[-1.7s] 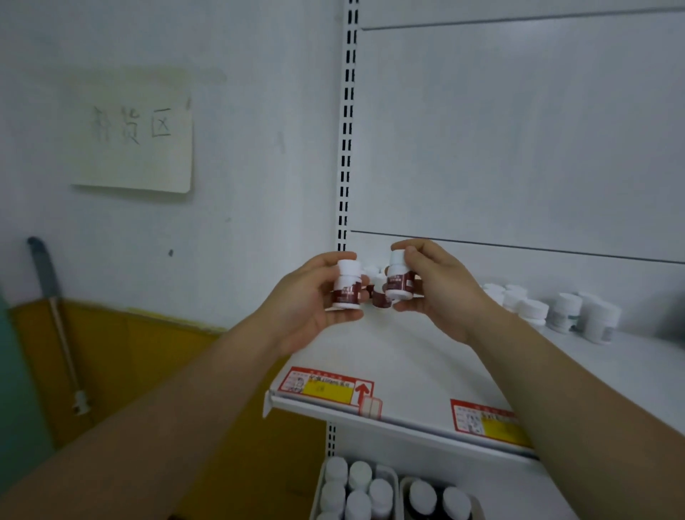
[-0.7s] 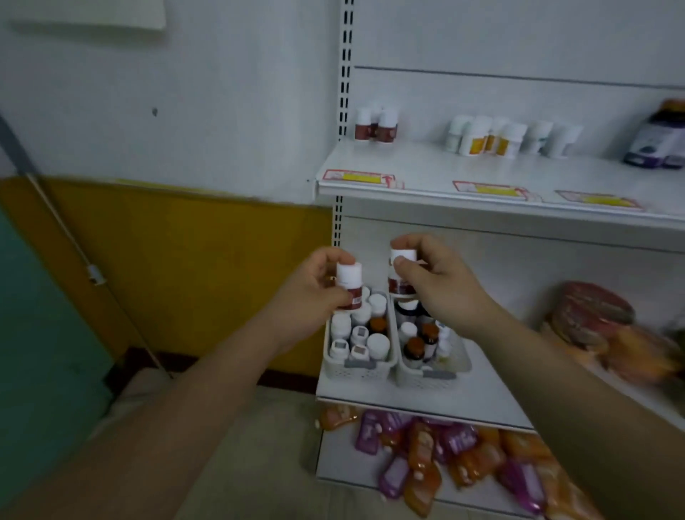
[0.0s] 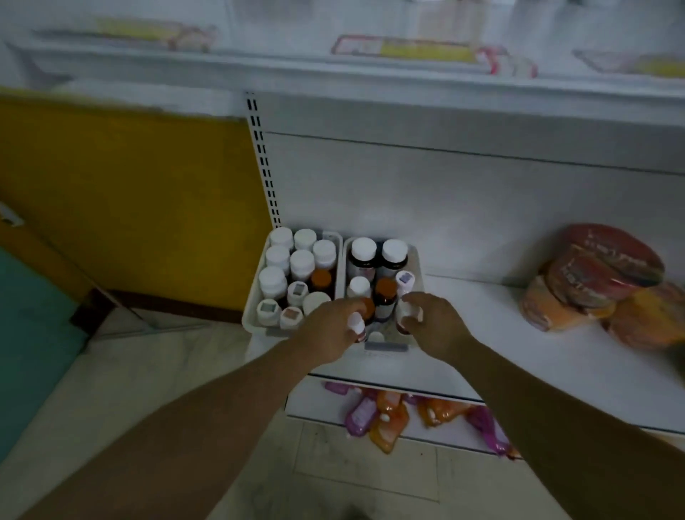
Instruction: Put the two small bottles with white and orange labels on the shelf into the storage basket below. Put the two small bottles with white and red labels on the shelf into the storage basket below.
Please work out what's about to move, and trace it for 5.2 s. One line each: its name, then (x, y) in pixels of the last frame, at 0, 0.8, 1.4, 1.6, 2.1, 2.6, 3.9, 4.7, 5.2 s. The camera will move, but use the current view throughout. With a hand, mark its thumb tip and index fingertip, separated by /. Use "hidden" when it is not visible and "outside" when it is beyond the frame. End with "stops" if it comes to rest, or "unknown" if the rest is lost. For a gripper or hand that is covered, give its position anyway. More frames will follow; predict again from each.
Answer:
small white bottle with red label: (355, 327) (354, 344) hidden hidden hidden hidden hidden hidden hidden
small white bottle with red label: (406, 317) (404, 325) (307, 468) (307, 468) hidden hidden hidden hidden hidden
left hand: (356, 327)/(363, 305) (349, 330)/(350, 309) (185, 290)/(220, 187) (71, 158)/(114, 16) outside outside outside outside outside
right hand: (405, 317)/(402, 297) (408, 311)/(411, 289) (234, 198)/(280, 91) outside outside outside outside outside outside

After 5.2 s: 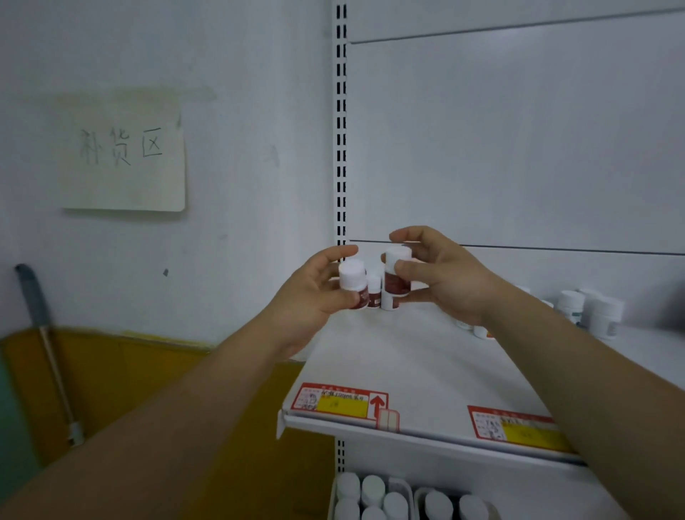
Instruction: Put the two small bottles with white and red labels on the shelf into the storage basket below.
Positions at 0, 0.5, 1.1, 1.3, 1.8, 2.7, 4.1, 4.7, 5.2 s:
small white bottle with red label: (353, 284) (348, 314) (356, 344) stops
small white bottle with red label: (397, 270) (399, 316) (400, 345) stops
small white bottle with red label: (372, 292) (372, 292) (372, 292) (372, 292) (372, 288) (361, 268) (362, 281) (349, 285) (354, 304)
small white bottle with red label: (387, 298) (387, 298) (387, 298) (387, 298) (404, 288) (420, 272) (407, 277) (405, 285) (398, 310)
left hand: (364, 294)/(363, 248) (354, 308)/(359, 290) (351, 298)/(359, 290) (352, 307)/(356, 293) (378, 301)/(376, 273) (365, 267)/(370, 242) (371, 292)/(378, 246) (351, 284)/(360, 258) (356, 301)/(372, 280)
right hand: (390, 265)/(387, 242) (394, 304)/(387, 304) (393, 280)/(396, 261) (391, 284)/(394, 263) (404, 267)/(404, 268) (410, 254)/(409, 247) (400, 289)/(399, 241) (397, 277)/(393, 260) (394, 305)/(388, 291)

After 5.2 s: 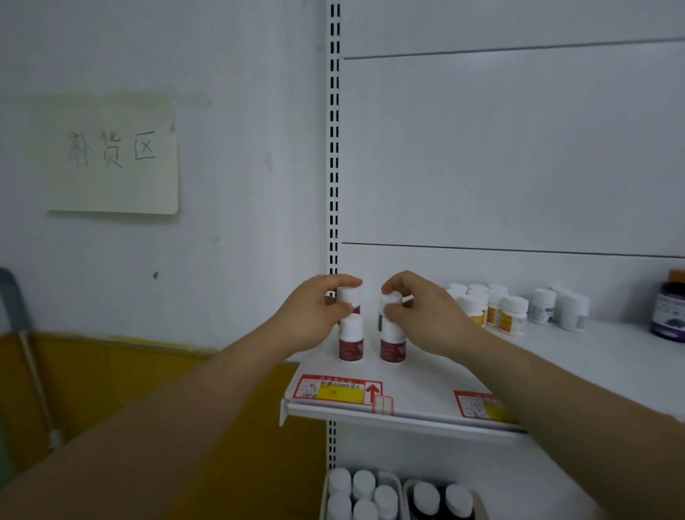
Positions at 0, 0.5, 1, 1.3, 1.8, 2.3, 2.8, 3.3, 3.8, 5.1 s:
small white bottle with red label: (351, 339) (351, 339) (360, 314) (361, 303) (354, 297) stops
small white bottle with red label: (393, 340) (393, 340) (379, 312) (376, 301) (374, 296) (377, 297) stops
small white bottle with red label: (349, 301) (346, 326) (350, 305) (353, 294) (356, 279) (364, 281) (372, 283) stops
small white bottle with red label: (390, 306) (382, 323) (378, 304) (376, 294) (373, 280) (381, 284) (388, 289) stops
small white bottle with orange label: (471, 310) (471, 310) (471, 310) (471, 310) (471, 310) (471, 310) (491, 312) (496, 313) stops
small white bottle with orange label: (514, 315) (514, 315) (514, 315) (514, 315) (514, 315) (514, 315) (517, 315) (510, 315) (510, 315) (496, 313)
small white bottle with green label: (574, 312) (574, 312) (574, 312) (574, 312) (574, 312) (563, 311) (553, 309) (543, 308) (539, 309) (602, 297)
left hand: (350, 298)/(365, 279) (354, 303)/(360, 286) (356, 307)/(359, 284) (362, 312)/(358, 276) (356, 309)/(352, 266) (430, 320)/(430, 274) (475, 327)/(449, 276) (487, 333)/(463, 280) (489, 330)/(475, 279) (480, 330)/(459, 279)
right hand: (386, 302)/(380, 289) (380, 303)/(378, 291) (385, 310)/(381, 294) (384, 306)/(378, 291) (385, 298)/(384, 274) (489, 288)/(496, 260) (506, 315)/(512, 287) (548, 325)/(536, 277) (535, 315)/(517, 278) (494, 313)/(493, 295)

